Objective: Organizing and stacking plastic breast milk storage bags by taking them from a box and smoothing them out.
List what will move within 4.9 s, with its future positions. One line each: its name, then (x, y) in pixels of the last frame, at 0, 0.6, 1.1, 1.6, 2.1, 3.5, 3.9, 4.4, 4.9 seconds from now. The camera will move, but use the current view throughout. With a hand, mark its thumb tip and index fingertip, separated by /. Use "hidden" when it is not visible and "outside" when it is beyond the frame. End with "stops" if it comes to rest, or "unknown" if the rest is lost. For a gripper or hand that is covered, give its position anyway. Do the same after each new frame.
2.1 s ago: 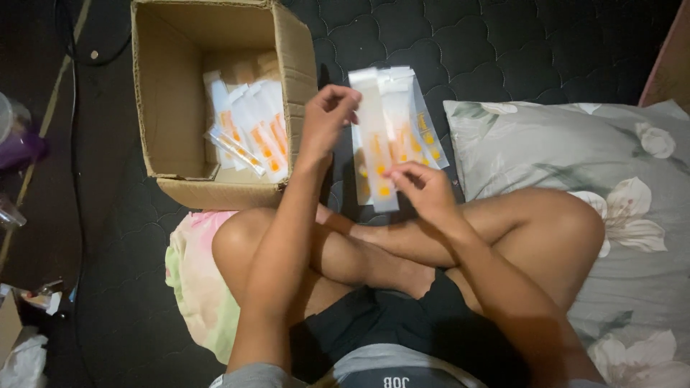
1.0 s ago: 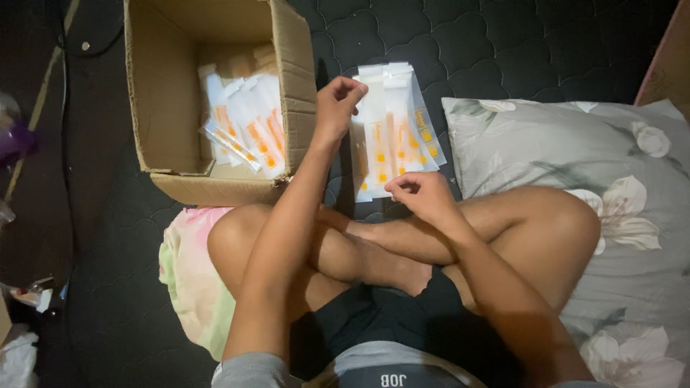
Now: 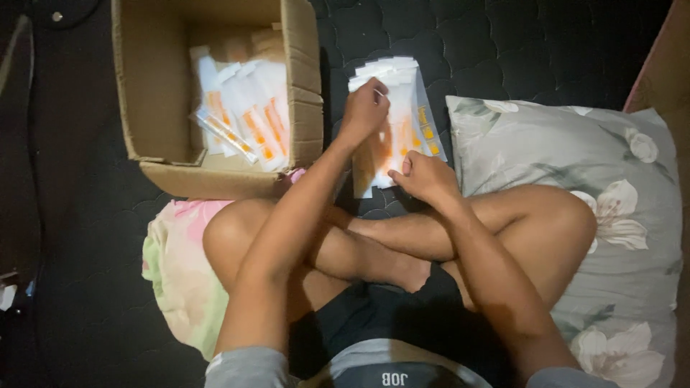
translucent milk storage bag with orange print: hidden hidden hidden (243, 106) (340, 115) (388, 137) (390, 129) (396, 126) (397, 126)
left hand: (381, 97)/(385, 92) (213, 109)/(237, 100) (231, 113)/(243, 105) (220, 78)/(221, 50) (305, 111)/(304, 101) (336, 132)/(334, 131) (337, 123)/(334, 120) (343, 125)/(342, 123) (343, 124)/(343, 121)
right hand: (392, 174)/(408, 175) (257, 148)/(265, 147) (276, 127)/(268, 124) (252, 96)/(256, 97) (355, 115)/(361, 106) (453, 141)/(450, 130) (461, 125)/(462, 119) (473, 119)/(474, 115) (473, 121)/(474, 117)

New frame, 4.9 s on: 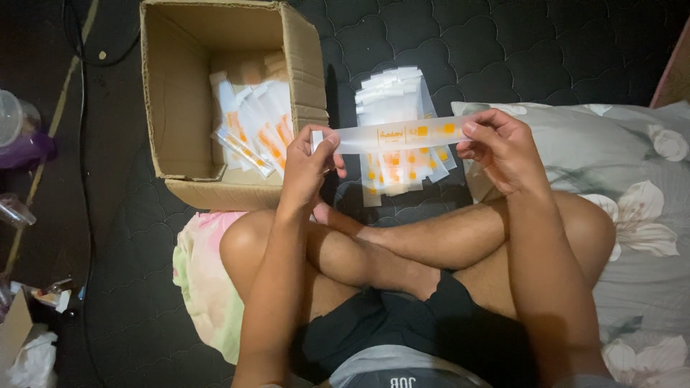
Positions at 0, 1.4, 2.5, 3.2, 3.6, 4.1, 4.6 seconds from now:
translucent milk storage bag with orange print: (390, 136) (429, 146) (382, 157) (379, 171) stops
left hand: (337, 137)/(338, 134) (409, 170)/(412, 147) (367, 95)/(369, 100) (363, 110)/(366, 114) stops
right hand: (467, 127)/(469, 122) (440, 136)/(445, 116) (385, 204)/(376, 179) (383, 212)/(373, 205) (381, 213)/(372, 212) stops

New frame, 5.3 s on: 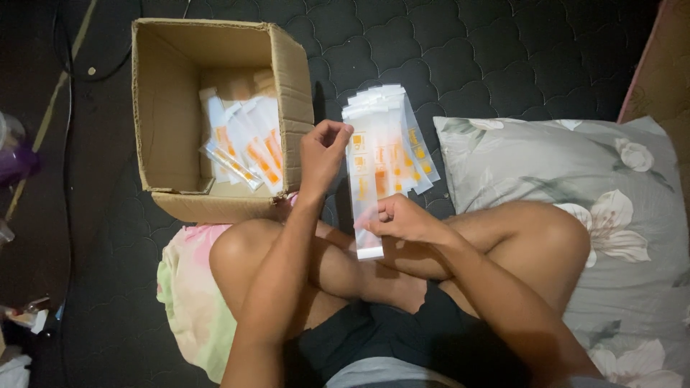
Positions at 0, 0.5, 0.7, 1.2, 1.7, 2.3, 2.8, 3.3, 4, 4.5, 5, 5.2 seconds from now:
translucent milk storage bag with orange print: (363, 188) (370, 142) (409, 131) (441, 170) (416, 145) (400, 138) (401, 140) (403, 140) (401, 140) (404, 140) (431, 149) (406, 158)
left hand: (350, 125)/(351, 130) (311, 124)/(312, 121) (337, 139)/(334, 137) (379, 174)/(382, 171) (344, 144)/(344, 140) (323, 137)/(322, 134) (324, 139)/(323, 133) (324, 135)/(324, 130) (324, 134)/(324, 129) (326, 138)/(326, 133) (382, 188)/(393, 150) (381, 165)/(384, 148)
right hand: (365, 224)/(359, 226) (408, 173)/(410, 174) (455, 135)/(457, 140) (390, 170)/(396, 170) (427, 148)/(432, 147) (446, 136)/(451, 135) (447, 142)/(452, 140) (447, 142)/(451, 142) (450, 142)/(452, 144) (451, 143)/(454, 144) (431, 143)/(437, 138) (406, 158)/(412, 144)

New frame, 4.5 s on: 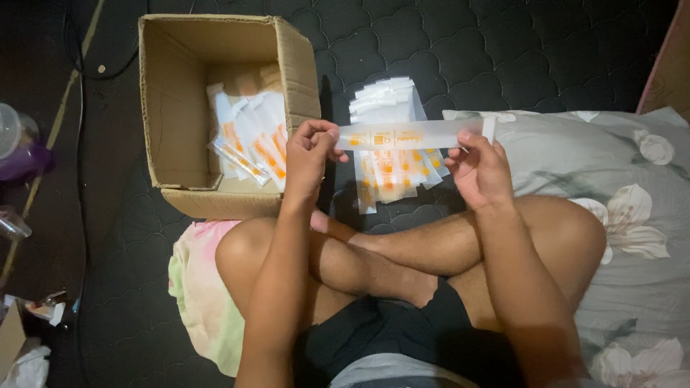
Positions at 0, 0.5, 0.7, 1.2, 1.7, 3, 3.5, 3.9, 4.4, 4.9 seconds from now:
translucent milk storage bag with orange print: (414, 135) (441, 144) (416, 152) (390, 155) (383, 152) (370, 141) (369, 142) (383, 148) (412, 167) (398, 171)
left hand: (335, 133)/(335, 128) (391, 184)/(402, 144) (390, 160)/(393, 143) (382, 138)/(384, 138) (371, 109)/(370, 109) (359, 95)/(358, 96) (358, 98)/(356, 98) (373, 127)/(361, 108) (378, 169)/(381, 161) (397, 146)/(401, 143)
right hand: (462, 137)/(465, 138) (441, 137)/(448, 132) (416, 153)/(422, 138) (393, 173)/(393, 164) (390, 190)/(386, 194) (383, 210)/(369, 201) (381, 211)/(368, 204) (398, 193)/(394, 190) (425, 149)/(417, 147) (401, 168)/(395, 159)

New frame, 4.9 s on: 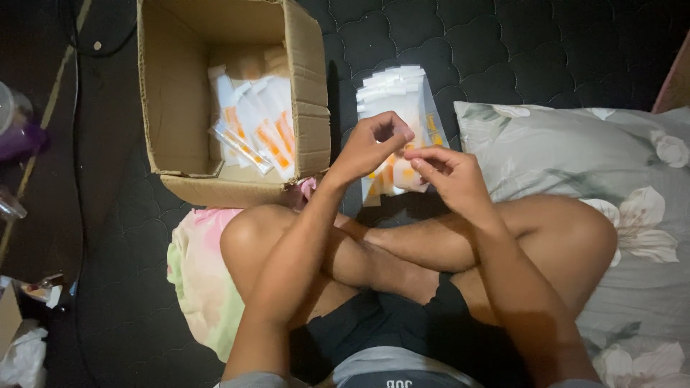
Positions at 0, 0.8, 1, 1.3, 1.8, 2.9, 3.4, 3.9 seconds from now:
translucent milk storage bag with orange print: (409, 164) (381, 152) (385, 155) (385, 156) (385, 157) (451, 130) (452, 152) (435, 137)
left hand: (410, 137)/(413, 134) (378, 86)/(375, 89) (382, 91)/(380, 92) (385, 92)/(382, 93) (385, 92)/(383, 92) (376, 122)/(372, 118) (400, 152)/(398, 147) (357, 132)/(356, 126)
right hand: (413, 161)/(407, 150) (392, 200)/(385, 195) (395, 201)/(387, 199) (394, 204)/(387, 202) (394, 205)/(387, 203) (509, 124)/(502, 117) (428, 150)/(436, 155) (460, 129)/(468, 134)

